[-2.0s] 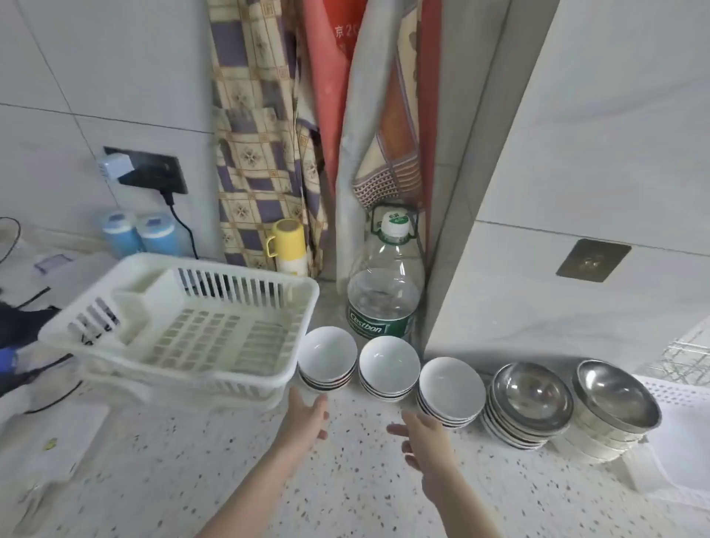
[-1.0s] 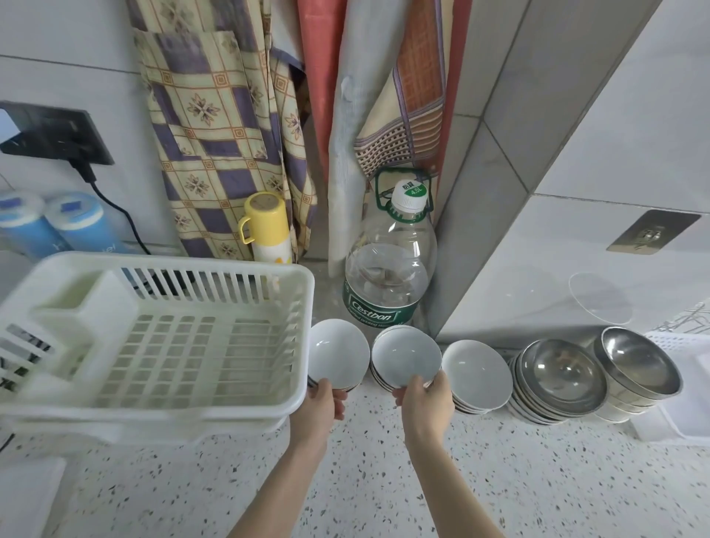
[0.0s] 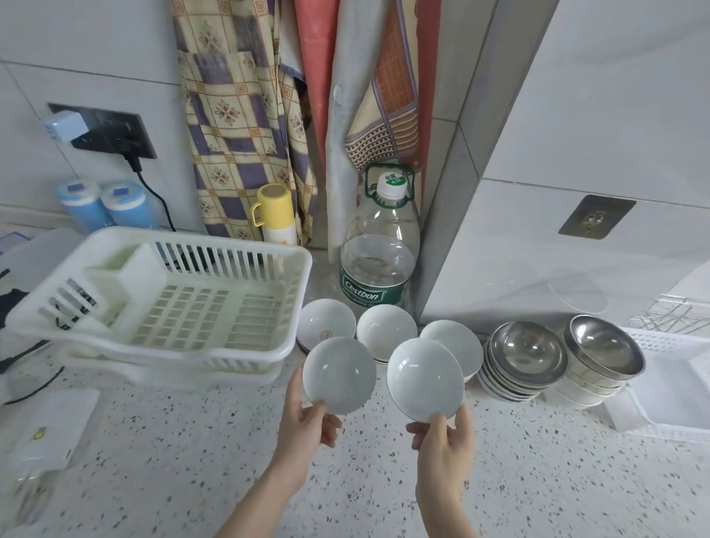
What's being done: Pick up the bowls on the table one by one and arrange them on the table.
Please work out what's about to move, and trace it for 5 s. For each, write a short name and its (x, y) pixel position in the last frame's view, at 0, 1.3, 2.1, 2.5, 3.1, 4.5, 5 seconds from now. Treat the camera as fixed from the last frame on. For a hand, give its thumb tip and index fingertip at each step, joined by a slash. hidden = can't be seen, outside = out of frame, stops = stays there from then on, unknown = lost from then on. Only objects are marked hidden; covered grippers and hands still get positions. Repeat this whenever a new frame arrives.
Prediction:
white ceramic bowl: (338, 375) (313, 394) (314, 395) stops
white ceramic bowl: (425, 379) (384, 399) (380, 404) stops
white bowl with red emblem: (326, 323) (326, 323) (326, 323) (326, 323) (326, 323) (334, 330) (321, 388)
white ceramic bowl: (386, 329) (386, 329) (386, 329) (386, 329) (386, 329) (399, 343) (405, 388)
left hand: (322, 405)/(308, 360) (298, 424)/(291, 385) (308, 421)/(290, 387) (296, 418)/(274, 389) (328, 335)/(310, 321) (322, 353)/(315, 323) (302, 416)/(292, 372)
right hand: (436, 422)/(434, 390) (399, 436)/(402, 403) (394, 435)/(402, 409) (402, 426)/(413, 417) (396, 347)/(396, 360) (409, 381)/(402, 378) (419, 436)/(413, 436)

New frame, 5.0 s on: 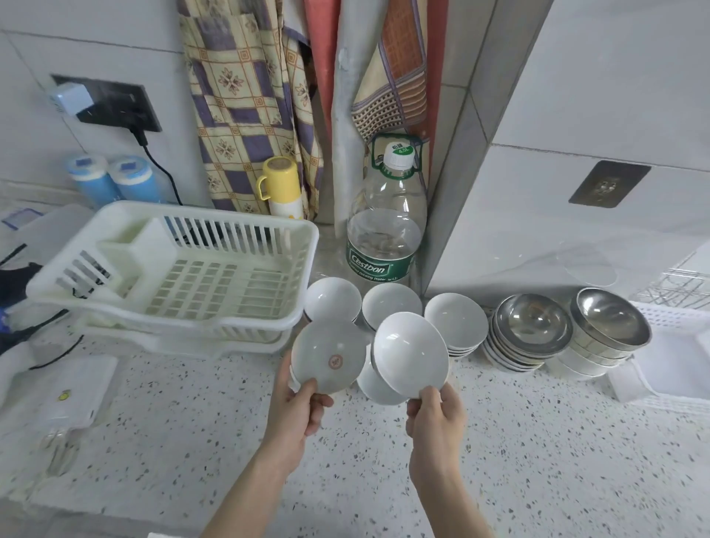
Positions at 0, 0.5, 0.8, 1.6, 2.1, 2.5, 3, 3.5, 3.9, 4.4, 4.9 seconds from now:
white bowl with red emblem: (328, 355) (206, 385) (179, 381) (188, 373) stops
white ceramic bowl: (410, 354) (318, 394) (257, 384) (253, 382) stops
left hand: (311, 381)/(301, 340) (192, 421)/(178, 380) (158, 411)/(154, 375) (165, 393)/(160, 356) (163, 383)/(147, 355) (158, 386)/(159, 380) (318, 337)/(317, 324) (327, 318)/(329, 327) (321, 330)/(323, 311) (325, 323)/(321, 297) (330, 327)/(321, 295)
right hand: (423, 400)/(417, 398) (343, 427)/(331, 410) (276, 414)/(268, 397) (267, 418)/(272, 383) (262, 412)/(272, 386) (277, 409)/(272, 424) (407, 345)/(396, 351) (404, 326)/(395, 338) (403, 335)/(393, 334) stops

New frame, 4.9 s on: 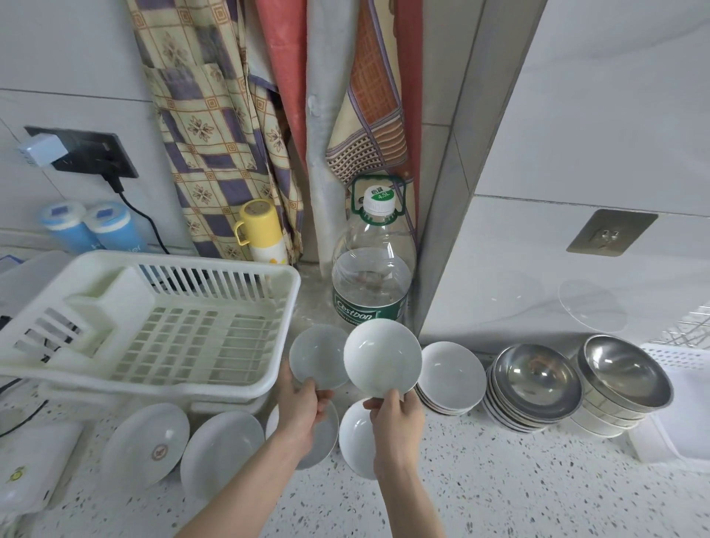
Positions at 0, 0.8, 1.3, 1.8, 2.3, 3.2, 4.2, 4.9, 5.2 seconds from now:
white ceramic bowl: (319, 356) (281, 527) (275, 535) (273, 530) (274, 523) (276, 520) (264, 517) stops
white ceramic bowl: (383, 357) (389, 529) outside outside (368, 535) stops
left hand: (311, 386)/(301, 349) outside/(251, 489) outside/(251, 507) outside/(247, 503) outside/(246, 501) outside/(251, 505) outside (404, 418)/(394, 401) (426, 380)/(402, 352)
right hand: (390, 398)/(378, 394) outside outside outside outside outside outside (501, 485)/(492, 471) (496, 458)/(486, 447)

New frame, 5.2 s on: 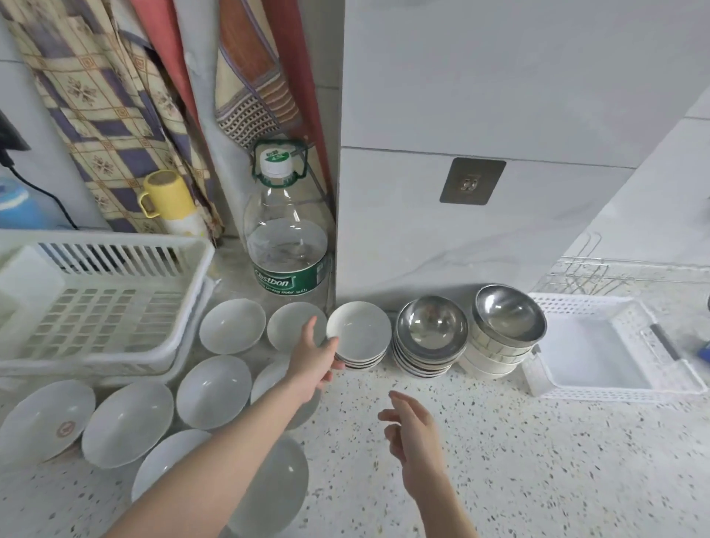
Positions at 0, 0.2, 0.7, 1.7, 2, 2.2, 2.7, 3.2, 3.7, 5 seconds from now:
white ceramic bowl: (358, 329) (357, 330) (346, 327) (256, 361) (245, 368) (241, 367) (243, 395) (248, 405) (252, 414) (357, 493)
pale bluish-white bowl: hidden hidden (376, 340) (357, 333) (360, 333) (359, 330) (360, 422) (359, 417) (355, 409) (357, 408)
left hand: (335, 338)/(316, 314) (334, 345)/(326, 321) (318, 346)/(317, 312) (240, 394)/(239, 359) (227, 402)/(224, 364) (219, 404)/(220, 363) (221, 428)/(223, 393) (218, 443)/(222, 401) (224, 452)/(231, 409) outside/(340, 442)
right hand: (393, 400)/(386, 393) (391, 400)/(383, 392) (390, 381)/(379, 368) (374, 360)/(365, 359) (373, 358)/(369, 355) (374, 355)/(368, 350) (381, 460)/(365, 459) (376, 457)/(365, 448) (368, 438)/(363, 430) (394, 514)/(383, 525)

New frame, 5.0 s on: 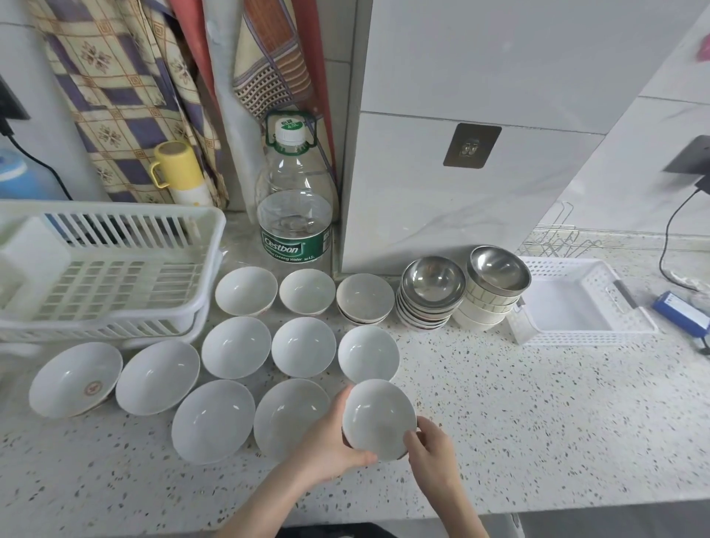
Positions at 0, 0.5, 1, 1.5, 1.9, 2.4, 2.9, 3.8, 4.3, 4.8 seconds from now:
cream ceramic bowl: (365, 295) (365, 295) (365, 295) (365, 295) (365, 295) (366, 296) (360, 282) (339, 343) (407, 375) (450, 430)
stainless steel bowl: (433, 283) (433, 283) (433, 283) (433, 283) (433, 283) (432, 282) (446, 268) (436, 364) stops
left hand: (376, 456)/(361, 379) (368, 466)/(356, 393) (364, 467)/(348, 393) (354, 335)/(331, 317) (348, 303)/(331, 299) (343, 305)/(345, 285) (335, 291)/(336, 266) (315, 377)/(322, 346) (384, 407)/(385, 364) (431, 447)/(427, 402)
right hand: (409, 437)/(403, 443) (400, 440)/(390, 437) (402, 444)/(392, 433) (443, 356)/(438, 360) (452, 293)/(471, 289) (452, 300)/(467, 271) (469, 296)/(484, 258) (449, 396)/(462, 364) (475, 376)/(481, 364) (490, 446)/(474, 422)

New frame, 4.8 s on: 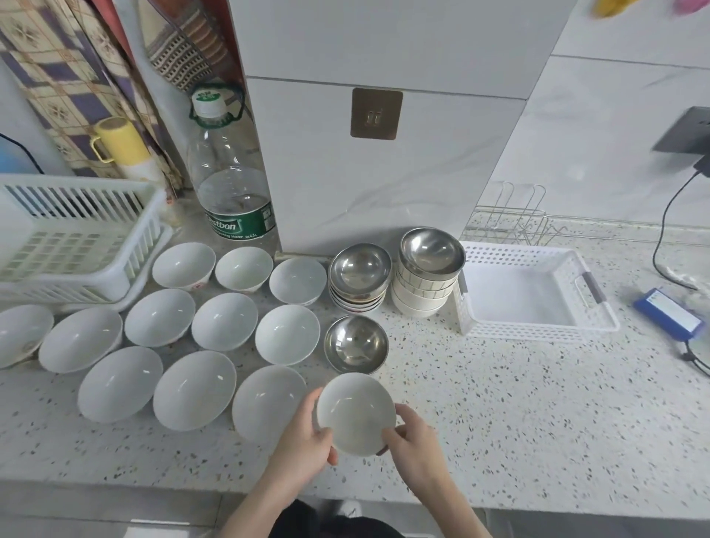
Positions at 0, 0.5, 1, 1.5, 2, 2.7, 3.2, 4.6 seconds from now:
stainless steel bowl: (361, 270) (361, 270) (361, 270) (361, 270) (358, 270) (289, 265) (292, 268) (337, 317)
white bowl with red emblem: hidden hidden hidden hidden hidden (362, 277) (361, 278) (425, 350)
left hand: (323, 428)/(328, 383) (338, 430)/(315, 381) (330, 418)/(312, 365) (346, 278)/(324, 265) (338, 277)/(336, 254) (277, 287)/(275, 271) (278, 291)/(276, 273) (325, 350)/(318, 323)
right hand: (388, 433)/(380, 408) (383, 430)/(375, 405) (375, 416)/(379, 402) (397, 316)/(395, 313) (391, 313)/(389, 311) (374, 296)/(387, 284) (379, 290)/(384, 280) (449, 374)/(445, 344)

